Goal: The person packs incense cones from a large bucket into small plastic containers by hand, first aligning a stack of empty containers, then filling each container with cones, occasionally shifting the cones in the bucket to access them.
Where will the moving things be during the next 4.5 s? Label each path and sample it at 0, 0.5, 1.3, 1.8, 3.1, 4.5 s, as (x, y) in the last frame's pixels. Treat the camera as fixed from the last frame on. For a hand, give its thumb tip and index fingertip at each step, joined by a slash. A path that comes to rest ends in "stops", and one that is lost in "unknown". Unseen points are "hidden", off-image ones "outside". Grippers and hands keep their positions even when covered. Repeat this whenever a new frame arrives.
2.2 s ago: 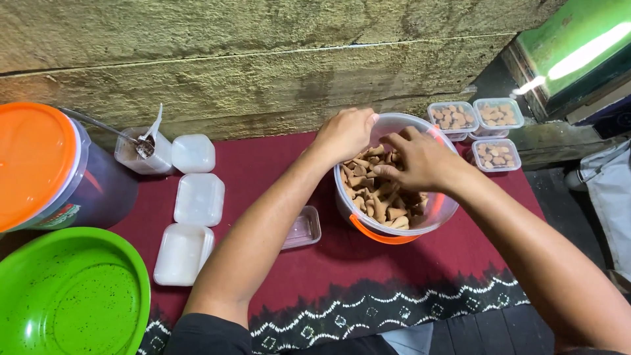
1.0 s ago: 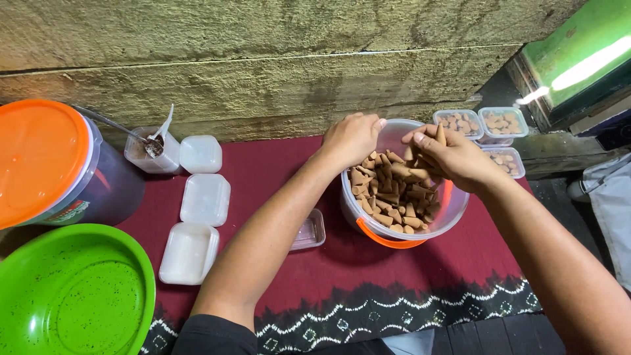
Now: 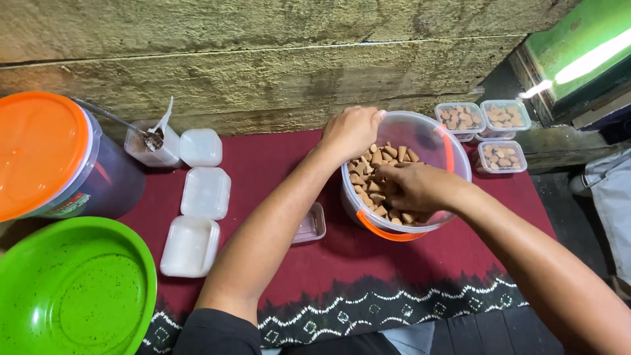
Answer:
handful of brown incense cones: (392, 187) (413, 148) hidden hidden hidden hidden
left hand: (379, 116)/(378, 125) (386, 103)/(399, 95) (398, 123)/(412, 104) (382, 108)/(399, 92) (386, 154)/(384, 160) (277, 220)/(279, 217)
right hand: (396, 203)/(380, 178) (420, 144)/(411, 148) (434, 142)/(429, 135) (381, 169)/(380, 167) (422, 137)/(424, 116) (427, 148)/(438, 118)

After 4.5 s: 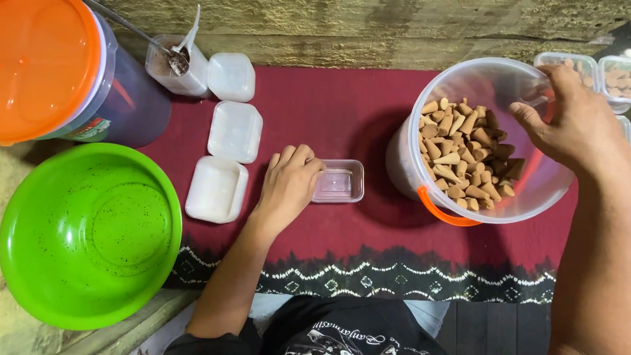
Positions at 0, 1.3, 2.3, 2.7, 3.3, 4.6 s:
brown incense cone: hidden hidden hidden (484, 104) (359, 148) hidden
left hand: (317, 172)/(320, 170) (478, 121)/(465, 121) (465, 114)/(470, 118) (459, 115)/(477, 101) (347, 154)/(354, 147) (342, 171)/(336, 164)
right hand: (521, 108)/(550, 68) (565, 81)/(546, 85) (556, 91)/(546, 90) (553, 85)/(541, 71) (553, 83)/(532, 70) (533, 93)/(532, 80)

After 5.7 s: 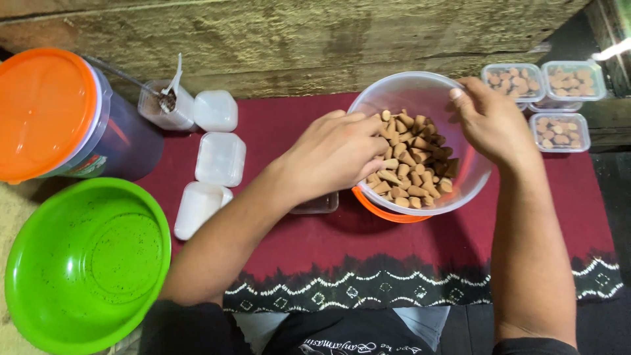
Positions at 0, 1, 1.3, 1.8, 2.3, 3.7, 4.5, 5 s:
brown incense cone: hidden (314, 155) (314, 165) (314, 177) (314, 187) stops
left hand: (381, 160)/(375, 154) (295, 161)/(308, 144) (316, 184)/(314, 187) (313, 187)/(318, 183) (305, 154)/(307, 153) (313, 177)/(319, 169) (325, 183)/(329, 177) (335, 150)/(339, 144)
right hand: (457, 93)/(453, 91) (450, 104)/(456, 90) stops

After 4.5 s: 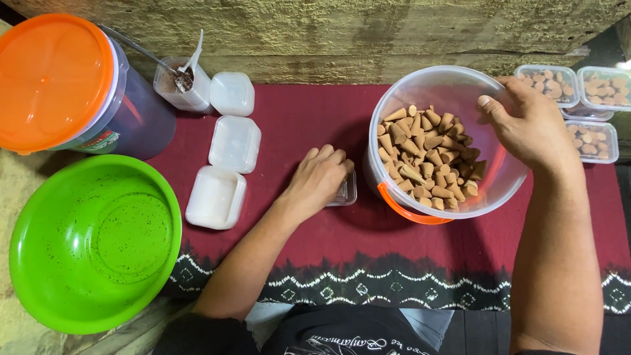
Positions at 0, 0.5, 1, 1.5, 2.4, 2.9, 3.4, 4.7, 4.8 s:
left hand: (342, 174)/(347, 168) (362, 139)/(367, 134) (408, 160)/(414, 162) (417, 164)/(421, 169) (309, 178)/(311, 172) (309, 188)/(311, 183) (310, 186)/(307, 180) (425, 146)/(424, 141) (433, 142)/(432, 142)
right hand: (486, 101)/(489, 89) (489, 99)/(489, 89) (495, 84)/(478, 90) (495, 88)/(484, 90) (487, 97)/(485, 94) (485, 100)/(486, 92) (484, 102)/(486, 92) (504, 84)/(487, 109) (502, 86)/(481, 99)

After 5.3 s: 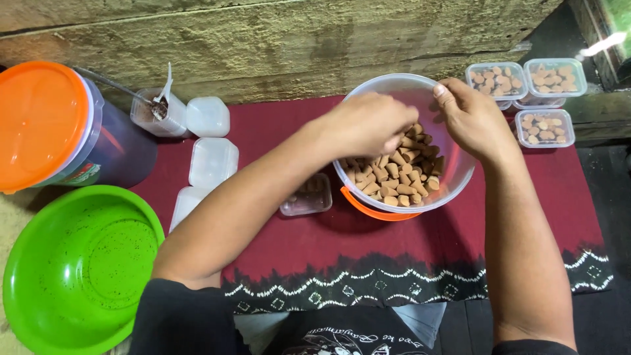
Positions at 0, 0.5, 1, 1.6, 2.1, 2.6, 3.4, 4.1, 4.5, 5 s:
brown incense cone: hidden (279, 172) hidden hidden (300, 195) stops
left hand: (392, 136)/(398, 128) (276, 177)/(276, 171) (295, 194)/(295, 191) (295, 194)/(295, 190) (292, 156)/(296, 148) (389, 124)/(379, 130) (379, 130)/(370, 132) (285, 173)/(294, 173) (305, 194)/(307, 191) (302, 193)/(305, 190)
right hand: (436, 88)/(428, 94) (434, 92)/(433, 93) (433, 98)/(433, 94) (435, 101)/(435, 91) (439, 95)/(436, 96) (440, 90)/(430, 95) (438, 98)/(439, 91) stops

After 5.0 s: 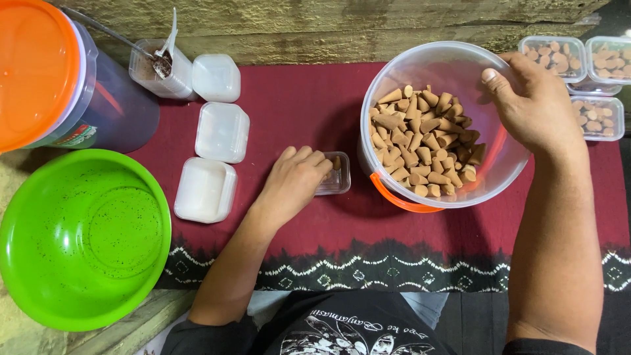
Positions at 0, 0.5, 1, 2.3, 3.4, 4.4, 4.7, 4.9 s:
left hand: (322, 174)/(325, 170) (408, 131)/(415, 122) (410, 104)/(401, 109) (405, 96)/(427, 98) (330, 173)/(336, 164) (378, 87)/(393, 49) stops
right hand: (491, 76)/(488, 69) (497, 74)/(492, 70) (523, 53)/(491, 89) (495, 74)/(485, 72) (496, 71)/(493, 67) (448, 154)/(425, 116) (385, 167)/(369, 116) (409, 184)/(375, 149)

